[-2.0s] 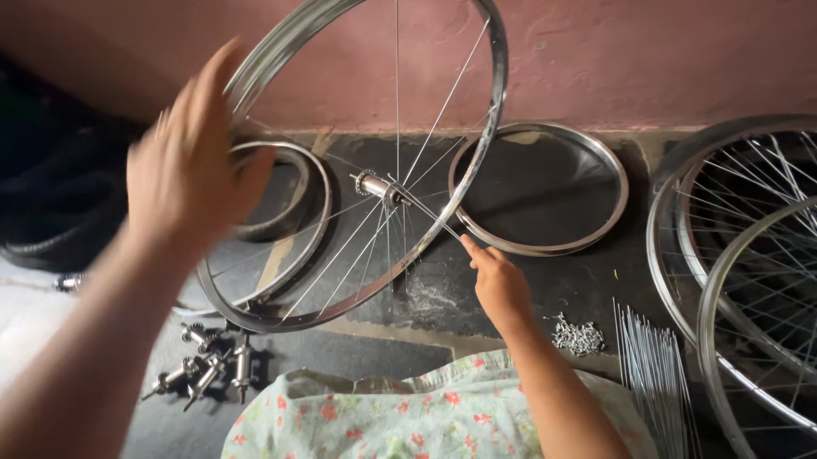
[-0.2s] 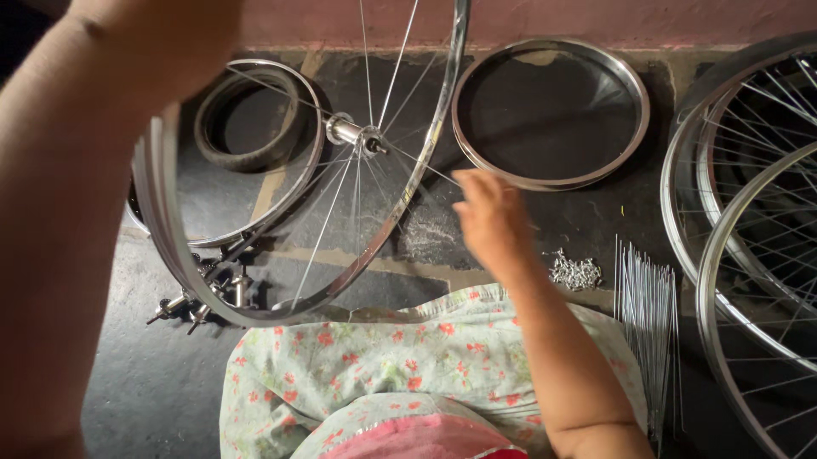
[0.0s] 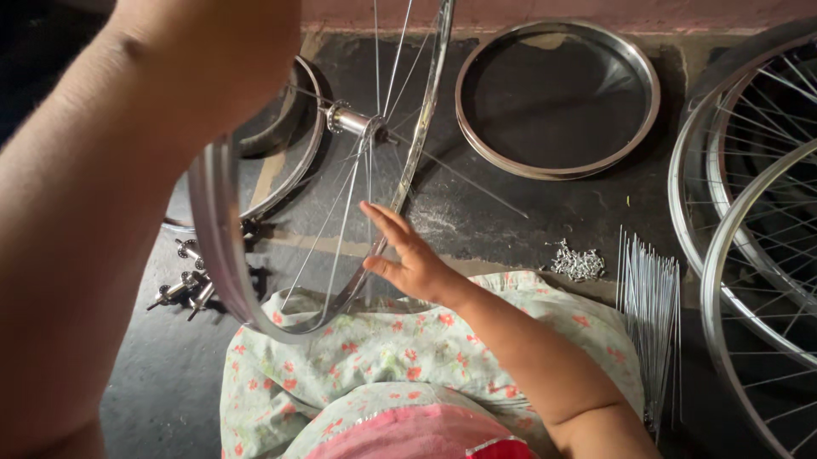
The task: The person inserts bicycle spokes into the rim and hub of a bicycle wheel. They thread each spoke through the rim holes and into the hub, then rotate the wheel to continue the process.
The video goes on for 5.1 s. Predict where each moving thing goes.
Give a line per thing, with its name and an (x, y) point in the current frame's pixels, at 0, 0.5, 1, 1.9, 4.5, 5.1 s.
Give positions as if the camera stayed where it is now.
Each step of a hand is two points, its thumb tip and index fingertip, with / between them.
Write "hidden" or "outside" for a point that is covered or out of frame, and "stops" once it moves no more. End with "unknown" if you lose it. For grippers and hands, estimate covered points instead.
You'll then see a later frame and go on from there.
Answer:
partly laced silver bicycle wheel: (334, 125) (337, 128) (335, 125) (366, 116) hidden hidden
left hand: (258, 42)/(239, 50) outside/(298, 41) outside/(287, 30) (332, 16)/(301, 14) unknown
right hand: (363, 265)/(364, 205) (368, 280)/(342, 254) (497, 166)/(488, 154) (459, 184)/(460, 170) (414, 227)/(406, 219) (400, 112)/(399, 51)

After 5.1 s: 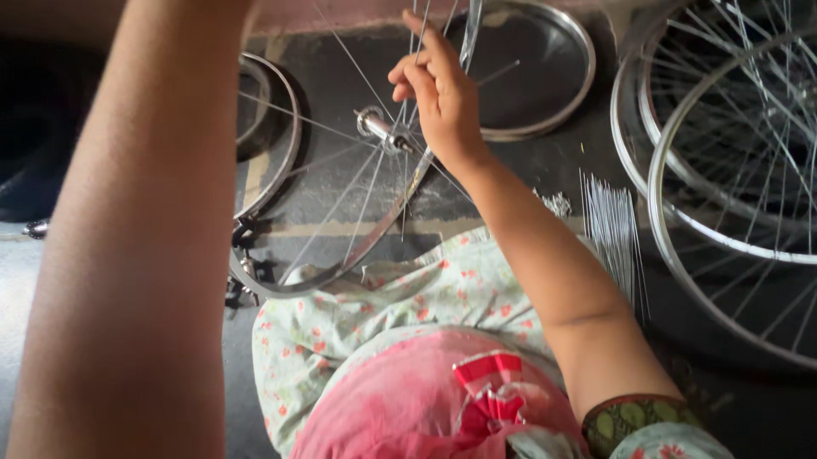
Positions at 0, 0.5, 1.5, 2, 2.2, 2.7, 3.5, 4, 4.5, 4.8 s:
partly laced silver bicycle wheel: hidden hidden (323, 109) (324, 103) (303, 100) (297, 94) (332, 99) (324, 88) (332, 107) (352, 110)
right hand: (412, 66)/(410, 18) (373, 97)/(354, 51) (327, 98)/(322, 89) (319, 94)/(312, 86) (308, 115)/(299, 107) (308, 123)/(300, 114) (529, 187)/(523, 183) (516, 181)/(511, 181) (452, 245)/(451, 242) (430, 321)/(428, 313)

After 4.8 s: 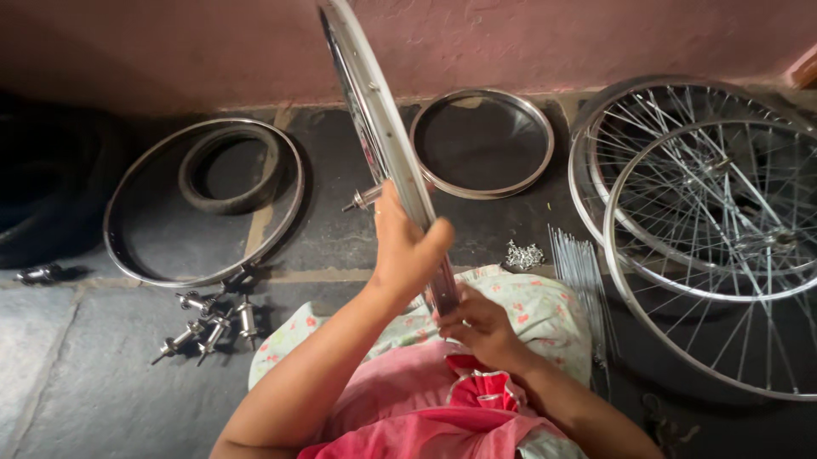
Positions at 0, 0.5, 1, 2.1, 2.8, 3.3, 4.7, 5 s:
partly laced silver bicycle wheel: (389, 166) (401, 174) (401, 178) (387, 177) (385, 184) (361, 188) (379, 184) (382, 184)
small metal spoke nipple: hidden hidden hidden hidden (477, 226) (397, 208) (416, 196) (421, 191)
left hand: (439, 223)/(420, 185) (424, 214)/(431, 208) (429, 219)/(439, 223) (419, 210)/(423, 221) (413, 208)/(424, 206) (402, 213)/(417, 202) (417, 198)/(427, 193) (415, 200)/(424, 195)
right hand: (443, 335)/(442, 327) (455, 345)/(453, 339) (462, 348)/(460, 341) (458, 339)/(457, 336) (487, 235)/(484, 222) (414, 216)/(399, 204) (425, 206)/(416, 195) (429, 204)/(421, 188)

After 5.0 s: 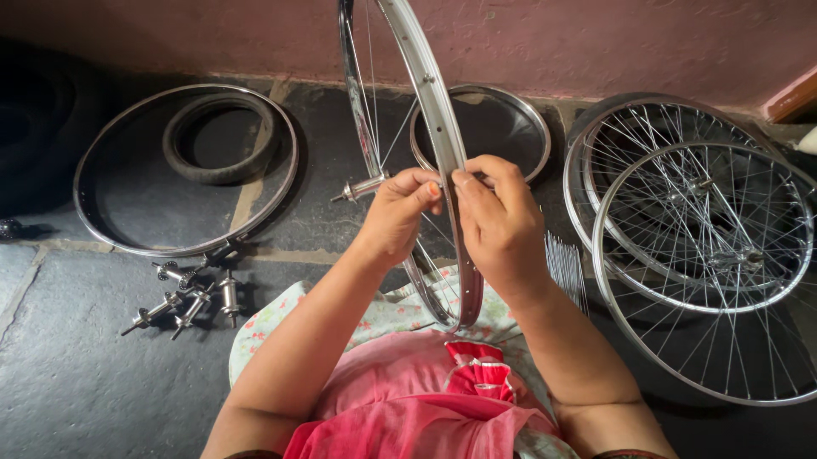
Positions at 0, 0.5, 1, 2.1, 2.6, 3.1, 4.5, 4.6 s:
small metal spoke nipple: (456, 176) hidden hidden (448, 190) (447, 182) (439, 193) (434, 202) (432, 203)
left hand: (436, 186)/(444, 182) (439, 191)/(448, 186) (441, 187)/(449, 184) (437, 196)/(448, 179) (438, 182)/(452, 184) (431, 190)/(441, 187) (425, 204)/(434, 195) (425, 203)/(435, 196)
right hand: (460, 190)/(457, 172) (445, 189)/(451, 181) (447, 186)/(454, 178) (451, 208)/(446, 186) (460, 205)/(448, 178) (656, 456)/outside (439, 308)/(474, 278) (438, 307)/(473, 277)

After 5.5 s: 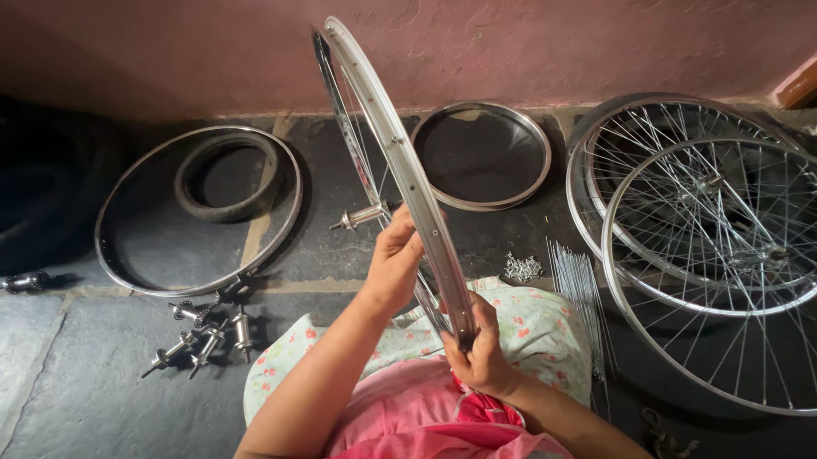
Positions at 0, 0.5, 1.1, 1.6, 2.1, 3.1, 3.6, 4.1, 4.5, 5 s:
partly laced silver bicycle wheel: (393, 189) (393, 190) (393, 190) (393, 193) (395, 193) (359, 171) (359, 172) (359, 174) (344, 191) (328, 183)
left hand: (425, 237)/(436, 230) (431, 243)/(431, 229) (432, 237)/(447, 214) (434, 241)/(436, 233) (438, 236)/(446, 233) (358, 101)/(336, 90) unknown
right hand: (448, 334)/(479, 304) (451, 338)/(481, 308) (453, 336)/(480, 306) (453, 335)/(481, 307) (454, 336)/(483, 307) (593, 302)/(601, 285) (600, 352)/(608, 358) (598, 319)/(607, 306) (506, 298)/(508, 279) (391, 249)/(378, 231)

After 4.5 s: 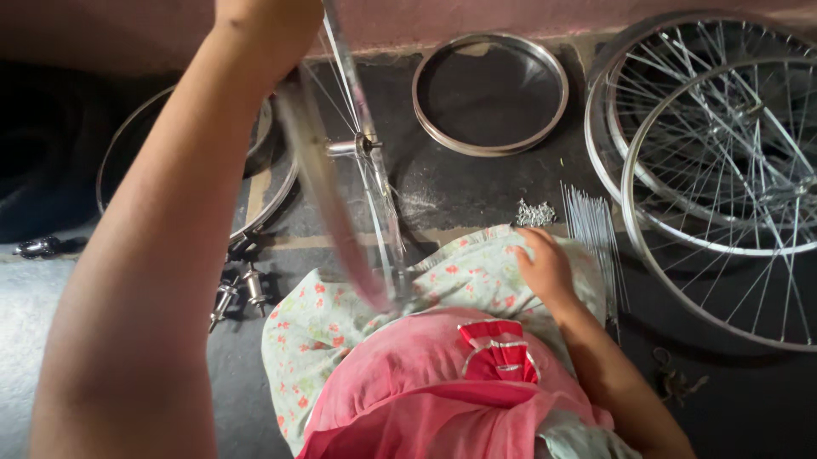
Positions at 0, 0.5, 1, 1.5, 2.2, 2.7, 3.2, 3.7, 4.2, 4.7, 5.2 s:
partly laced silver bicycle wheel: (342, 143) (324, 134) (333, 133) (323, 126) (321, 118) (325, 116) (324, 117) (333, 119) (342, 118) (346, 109) (374, 131)
left hand: (302, 27)/(297, 29) (264, 7)/(262, 14) outside/(286, 3) outside outside outside outside outside outside (301, 104)/outside (364, 168)/(308, 85)
right hand: (518, 249)/(519, 229) (396, 203)/(383, 184) (378, 213)/(364, 212) (378, 82)/(361, 46) (386, 196)/(363, 168) (388, 195)/(361, 168) (339, 89)/(326, 38) (340, 104)/(303, 58) (346, 83)/(351, 65) (358, 86)/(351, 81) (365, 147)/(358, 139)

